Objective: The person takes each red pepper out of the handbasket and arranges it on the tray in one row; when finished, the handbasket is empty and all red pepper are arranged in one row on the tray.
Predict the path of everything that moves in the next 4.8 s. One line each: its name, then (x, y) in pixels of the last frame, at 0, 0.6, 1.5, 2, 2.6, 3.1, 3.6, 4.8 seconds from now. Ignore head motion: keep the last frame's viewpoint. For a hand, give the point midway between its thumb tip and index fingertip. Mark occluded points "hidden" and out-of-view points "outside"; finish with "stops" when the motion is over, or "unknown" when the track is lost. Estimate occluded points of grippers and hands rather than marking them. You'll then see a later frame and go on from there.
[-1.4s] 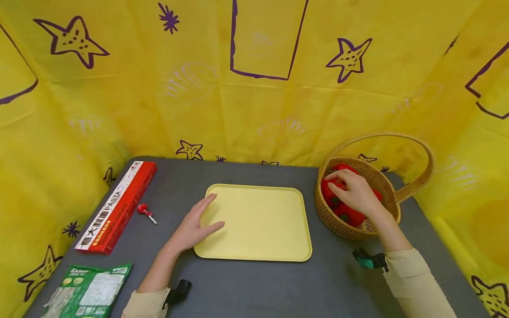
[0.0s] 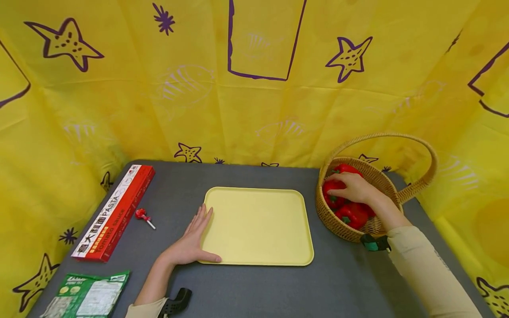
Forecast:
red bell pepper: (334, 193) (335, 192) (335, 191) (334, 194) (339, 188) (341, 188) (339, 187) (301, 198)
right hand: (326, 188) (327, 188) (330, 192) (331, 194) (338, 188) (343, 187) (340, 186) (301, 198)

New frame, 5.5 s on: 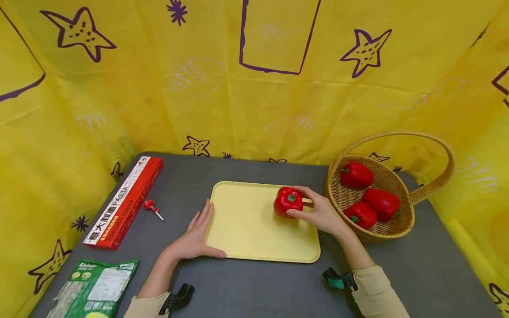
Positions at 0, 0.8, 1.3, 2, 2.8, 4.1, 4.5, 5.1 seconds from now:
red bell pepper: (288, 202) (263, 204) (247, 204) (230, 202) (219, 202) stops
right hand: (287, 201) (261, 203) (246, 202) (229, 198) (219, 200) (229, 203) (240, 200) (258, 199)

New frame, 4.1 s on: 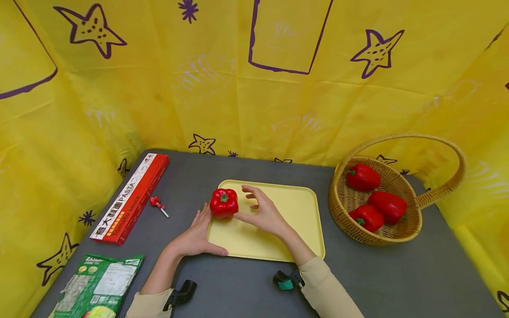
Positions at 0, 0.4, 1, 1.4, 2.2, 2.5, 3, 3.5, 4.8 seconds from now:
red bell pepper: (366, 217) (366, 217) (366, 217) (366, 217) (366, 217) (366, 217) (368, 216) (366, 214) (360, 205)
right hand: (235, 202) (246, 199) (264, 198) (284, 196) (327, 194) (340, 198) (357, 214) (359, 214) (355, 208)

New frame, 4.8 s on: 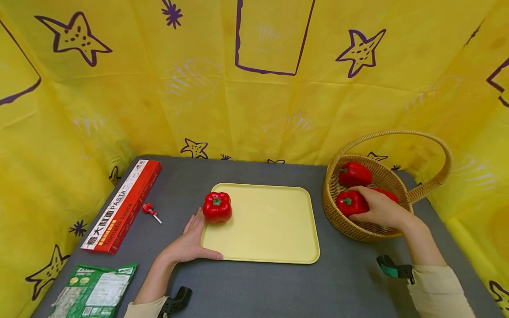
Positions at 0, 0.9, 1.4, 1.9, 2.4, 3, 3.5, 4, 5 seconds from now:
red bell pepper: (352, 203) (352, 191) (339, 188) (322, 192) (306, 199) (290, 204) (279, 207) (267, 208) (253, 205)
right hand: (347, 205) (351, 191) (338, 188) (320, 192) (304, 201) (289, 206) (276, 209) (265, 210) (250, 205)

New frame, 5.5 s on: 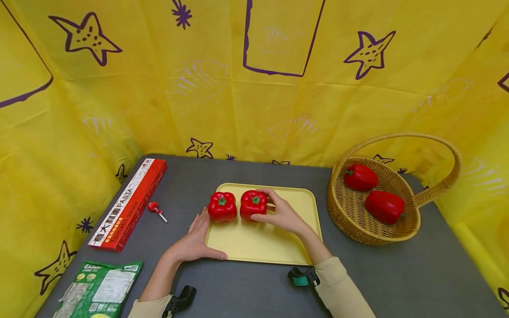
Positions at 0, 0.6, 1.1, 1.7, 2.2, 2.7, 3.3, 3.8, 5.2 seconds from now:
right hand: (251, 205) (248, 205) (249, 206) (261, 204) (278, 199) (294, 196) (326, 191) (342, 189) (354, 170)

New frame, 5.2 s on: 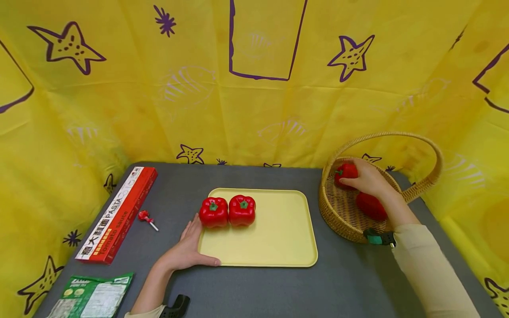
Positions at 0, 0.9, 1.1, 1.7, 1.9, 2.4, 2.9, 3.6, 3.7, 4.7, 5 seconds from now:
red bell pepper: (347, 175) (344, 175) (344, 175) (343, 175) (343, 175) (345, 175) (345, 181) (345, 188) (344, 189) (337, 189) (329, 189)
right hand: (342, 170) (344, 171) (344, 172) (343, 173) (343, 172) (342, 173) (344, 179) (343, 185) (343, 186) (338, 187) (329, 189)

